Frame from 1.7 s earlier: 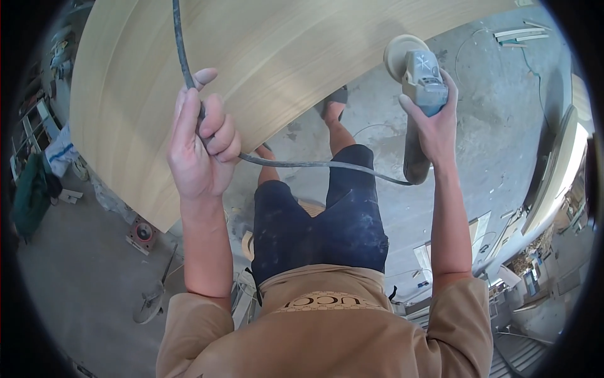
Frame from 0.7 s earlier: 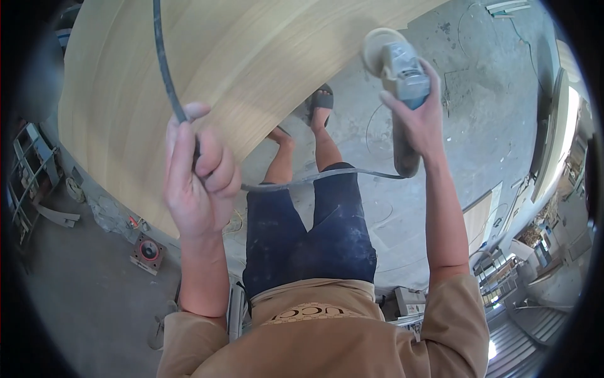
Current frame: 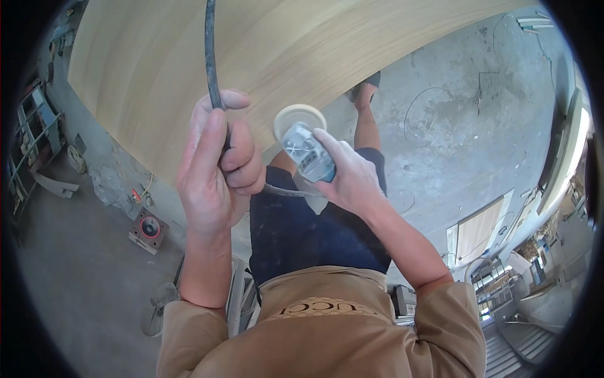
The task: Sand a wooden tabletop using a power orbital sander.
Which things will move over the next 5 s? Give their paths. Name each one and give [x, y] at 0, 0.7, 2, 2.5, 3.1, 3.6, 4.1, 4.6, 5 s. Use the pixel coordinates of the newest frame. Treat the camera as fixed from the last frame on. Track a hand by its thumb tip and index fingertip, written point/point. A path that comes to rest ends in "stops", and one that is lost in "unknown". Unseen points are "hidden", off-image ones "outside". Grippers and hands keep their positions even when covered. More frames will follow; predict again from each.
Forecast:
handheld power sander: [307, 151] [343, 134] [442, 74] [321, 133] [241, 196] [283, 171] [322, 149] [292, 166] [232, 210]
black power cord: [225, 137] [201, 155] [243, 151] [192, 171] [184, 184] [173, 196] [184, 195] [165, 208] [184, 203]
left hand: [204, 114]/[238, 95] [185, 128]/[214, 110] [224, 123]/[256, 104] [173, 144]/[201, 123] [175, 171]/[195, 161] [164, 182]/[180, 176] [176, 178]/[191, 173] [151, 189]/[172, 185] [170, 178]/[184, 182]
right hand: [315, 178]/[319, 130] [330, 160]/[363, 117] [421, 81]/[456, 56] [314, 157]/[339, 110] [251, 213]/[244, 181] [270, 193]/[300, 157] [305, 164]/[342, 129] [278, 186]/[307, 148] [242, 223]/[226, 194]

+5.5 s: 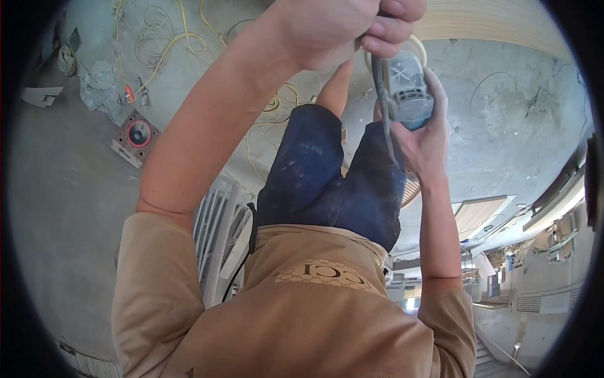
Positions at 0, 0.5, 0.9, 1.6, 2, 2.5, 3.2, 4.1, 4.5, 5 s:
handheld power sander: [407, 90] [378, 86] [380, 97] [392, 90] [448, 82] [534, 119] [507, 115] [417, 74] [342, 14] outside
black power cord: [377, 61] [388, 58] [391, 76] [358, 26] [351, 18] hidden hidden hidden hidden hidden
left hand: outside outside outside/[449, 6] outside/[444, 8] outside/[444, 6] [427, 10]/outside [369, 86]/[340, 49] [303, 130]/[278, 128] [291, 131]/[275, 127] [280, 153]/[279, 150]
right hand: [385, 113]/[423, 71] [377, 116]/[396, 64] [371, 123]/[395, 75] [383, 117]/[415, 69] [426, 103]/[468, 73] [525, 116]/[551, 122] [490, 132]/[526, 98] [407, 103]/[434, 52] [354, 48]/outside outside

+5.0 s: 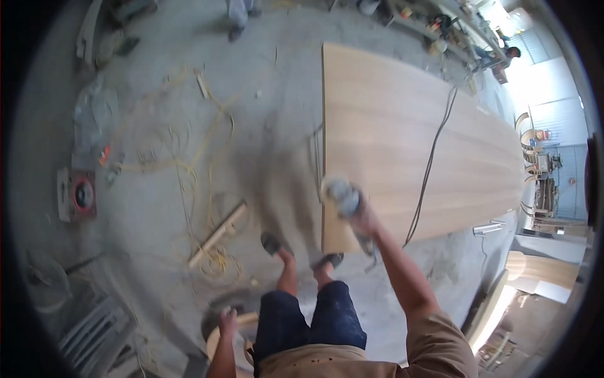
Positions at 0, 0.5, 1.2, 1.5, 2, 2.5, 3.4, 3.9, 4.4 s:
handheld power sander: [345, 201] [394, 234] outside outside outside outside outside outside outside
left hand: [234, 308]/[229, 306] [203, 254]/[206, 256] [316, 91]/[316, 85] [306, 26]/[317, 30] outside outside outside outside outside
right hand: [338, 218]/[349, 183] [375, 247]/[397, 219] [302, 15]/outside outside outside [288, 29]/[289, 35] outside outside outside

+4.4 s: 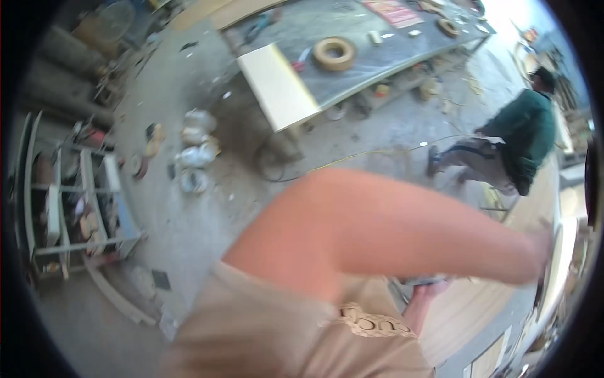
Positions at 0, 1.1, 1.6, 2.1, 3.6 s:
handheld power sander: [423, 281] [421, 85] [409, 54] [413, 56] [413, 56]
left hand: [456, 278]/[463, 263] [421, 109]/[410, 105] [411, 71]/[399, 63] [417, 123]/[409, 123] [334, 105]/[345, 122]
right hand: [452, 262]/[443, 250] [429, 200]/[425, 204] [385, 232]/[380, 236] [437, 156]/[446, 161] [372, 157]/[361, 146]

